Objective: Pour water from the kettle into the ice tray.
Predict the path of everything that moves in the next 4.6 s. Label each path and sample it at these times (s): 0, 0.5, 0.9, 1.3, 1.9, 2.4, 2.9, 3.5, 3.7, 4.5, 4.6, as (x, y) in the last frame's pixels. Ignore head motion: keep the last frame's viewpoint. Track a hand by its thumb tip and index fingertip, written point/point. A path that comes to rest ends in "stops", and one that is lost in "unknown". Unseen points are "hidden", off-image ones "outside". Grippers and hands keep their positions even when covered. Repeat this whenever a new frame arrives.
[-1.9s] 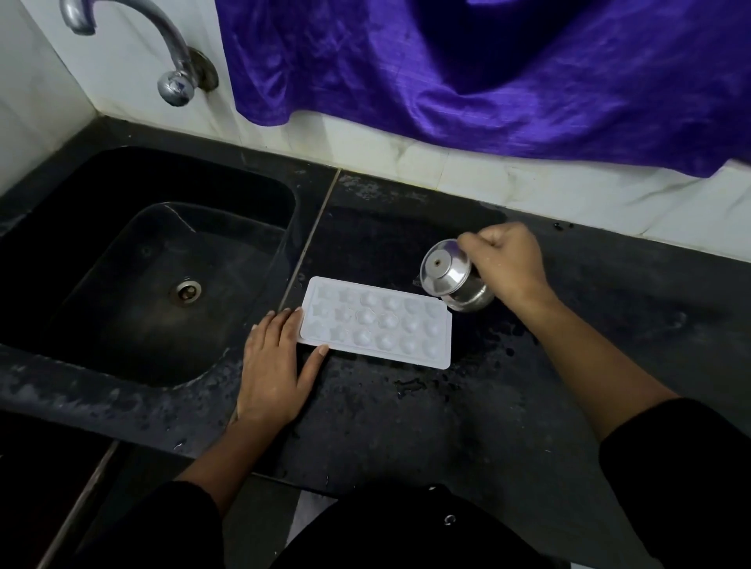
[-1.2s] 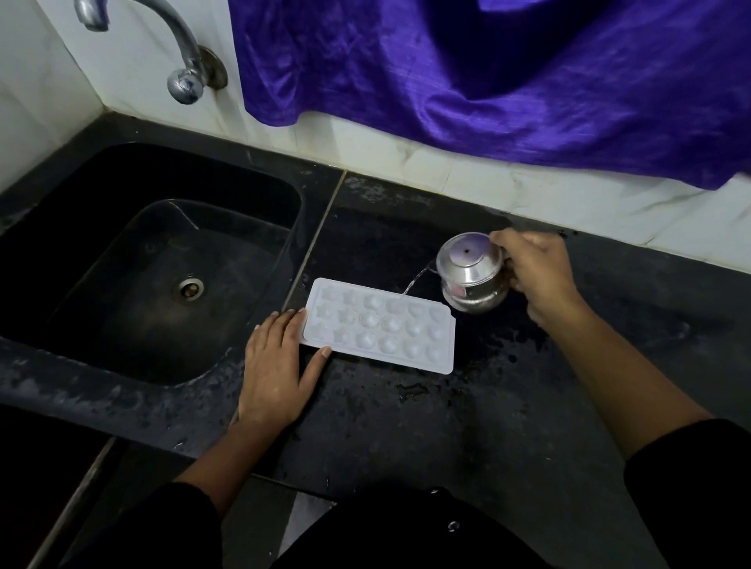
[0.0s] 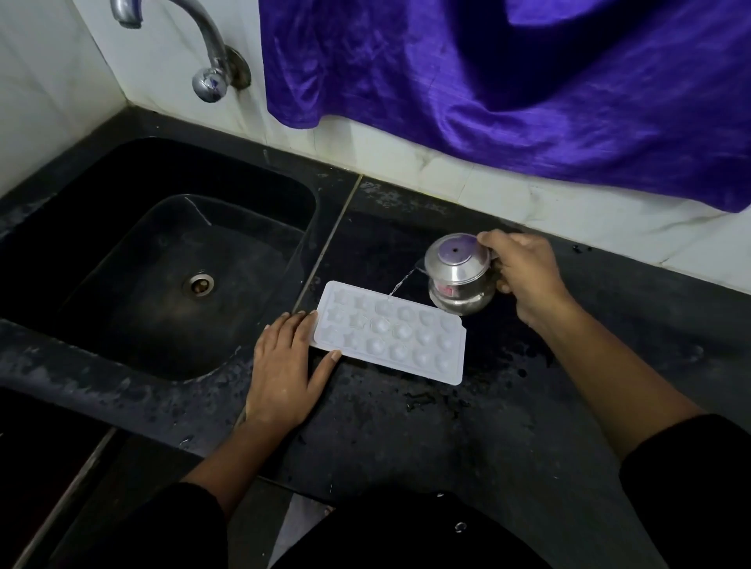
small steel kettle: (460, 273) (435, 263) (425, 270) (440, 240) (395, 264) (422, 237) (392, 270) (411, 264) (435, 243) (406, 282) (420, 280)
right hand: (479, 235)/(484, 254) (440, 225)/(460, 250) (428, 232)/(448, 255) (469, 208)/(477, 225) (391, 220)/(411, 247) (448, 202)/(454, 217) (388, 231)/(413, 255) (433, 224)/(435, 245) (468, 211)/(467, 226) (407, 242)/(439, 267) (422, 240)/(451, 267)

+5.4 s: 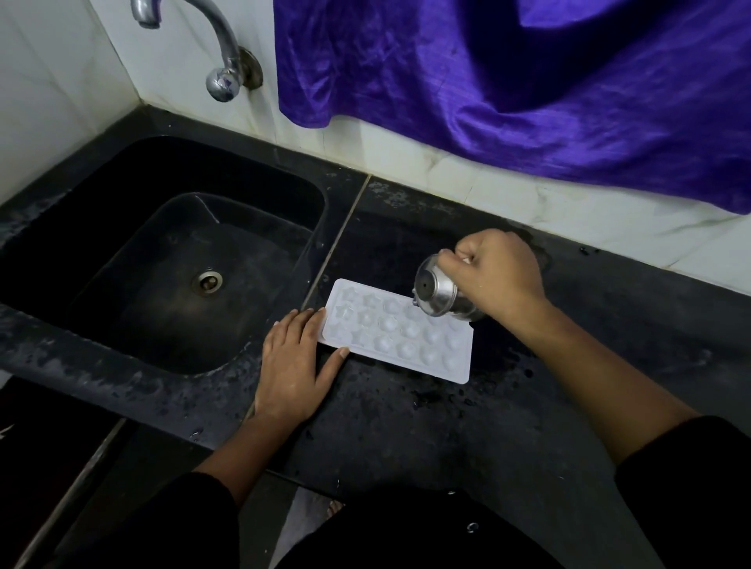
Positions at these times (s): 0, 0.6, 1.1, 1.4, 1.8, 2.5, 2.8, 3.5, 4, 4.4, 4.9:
small steel kettle: (445, 289) (473, 288) (486, 297) (455, 304) (483, 307) (492, 314) (482, 311) (541, 316) (503, 320) (537, 324) (527, 337)
right hand: (447, 251)/(478, 277) (489, 248)/(504, 280) (491, 259)/(521, 290) (453, 268)/(478, 294) (496, 267)/(520, 300) (493, 277)/(523, 307) (482, 274)/(507, 304) (562, 281)/(576, 318) (503, 285)/(527, 316) (565, 293)/(573, 329) (534, 303)/(570, 336)

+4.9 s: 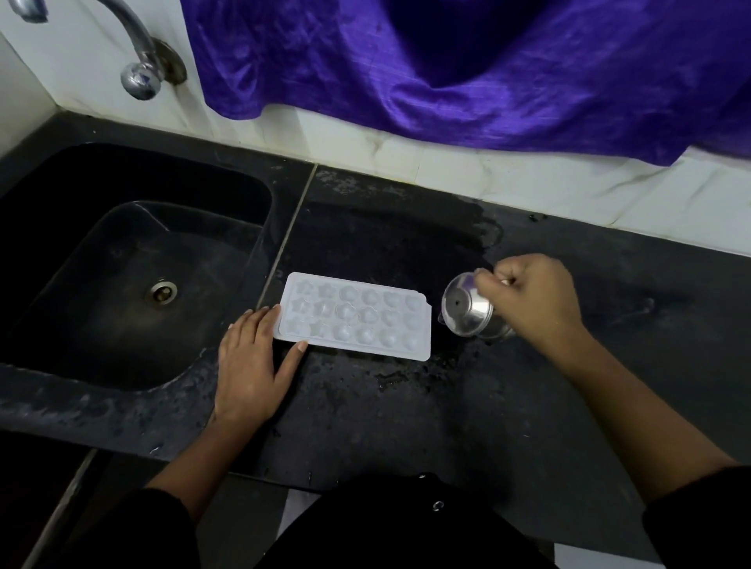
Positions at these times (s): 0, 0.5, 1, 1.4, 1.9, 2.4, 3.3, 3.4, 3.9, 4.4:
small steel kettle: (475, 306) (450, 311) (474, 297) (424, 309) (453, 302) (415, 298) (438, 286) (426, 280) (359, 304) (414, 288)
right hand: (478, 273)/(514, 300) (450, 280)/(482, 305) (490, 261)/(511, 298) (418, 278)/(450, 301) (460, 264)/(493, 297) (412, 264)/(447, 289) (456, 246)/(471, 281) (438, 240)/(460, 276) (352, 272)/(381, 298) (426, 248)/(451, 283)

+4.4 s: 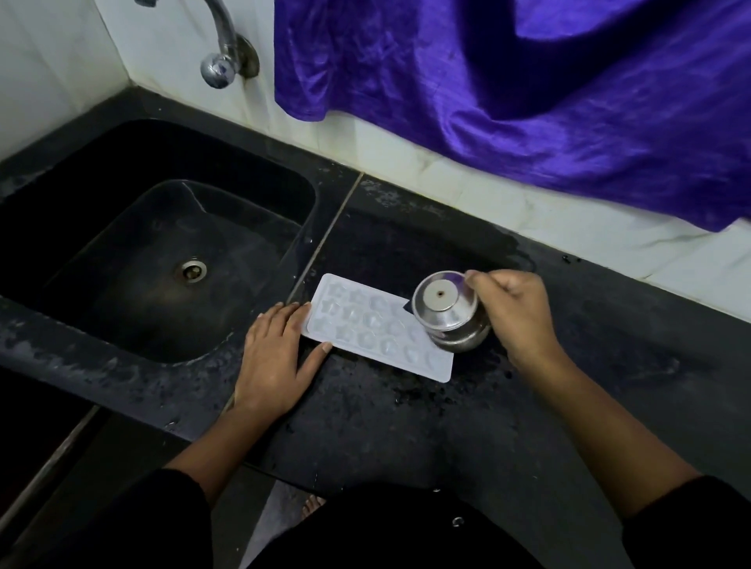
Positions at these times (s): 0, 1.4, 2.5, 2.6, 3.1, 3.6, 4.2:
small steel kettle: (451, 310) (402, 278) (425, 257) (427, 253) (446, 232) stops
left hand: (324, 342)/(304, 307) (325, 341)/(304, 306) (325, 340)/(305, 306) (325, 340)/(304, 307) (324, 340)/(304, 306) (324, 341)/(304, 306) (316, 309)/(310, 297)
right hand: (469, 272)/(489, 311) (407, 237)/(435, 272) (456, 228)/(460, 249) (458, 231)/(460, 251) (443, 239)/(434, 246) (456, 236)/(462, 249) (449, 343)/(453, 340)

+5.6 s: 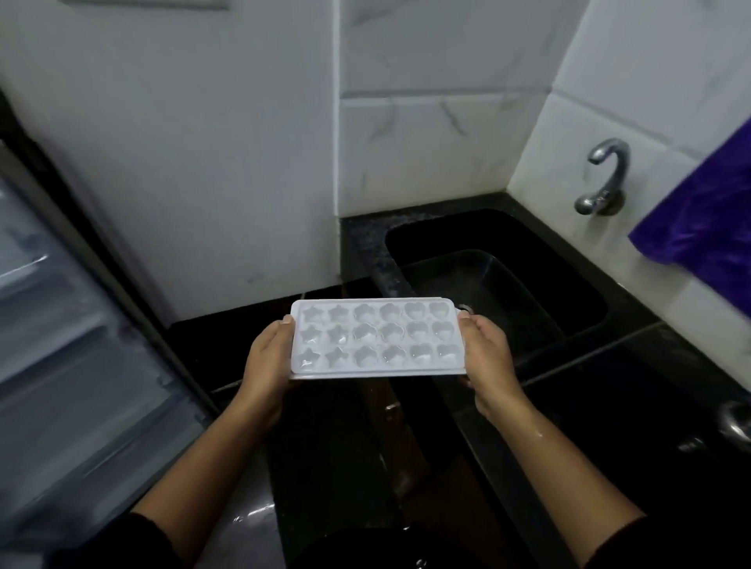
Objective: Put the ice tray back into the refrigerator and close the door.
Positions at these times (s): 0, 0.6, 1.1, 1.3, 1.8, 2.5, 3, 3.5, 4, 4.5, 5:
white plastic ice tray: (377, 337) (128, 368) outside outside outside outside outside outside outside outside outside
left hand: (285, 320)/(304, 332) outside outside outside outside unknown
right hand: (454, 313)/(439, 329) (196, 301)/(193, 324) outside outside outside outside outside outside outside outside outside

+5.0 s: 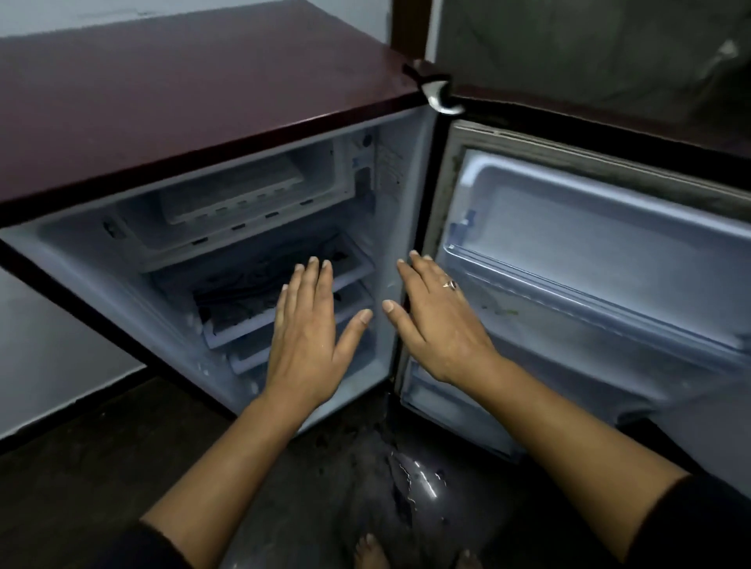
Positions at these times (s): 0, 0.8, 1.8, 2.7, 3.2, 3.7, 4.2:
maroon refrigerator door: (581, 293) (581, 293) (575, 343) (457, 419) (376, 379) (354, 310) (349, 293)
left hand: (371, 313)/(331, 264) outside outside outside outside (30, 465)/outside (20, 351)/outside
right hand: (396, 301)/(410, 260) outside outside outside outside (71, 432)/(144, 457) (58, 331)/(117, 375)

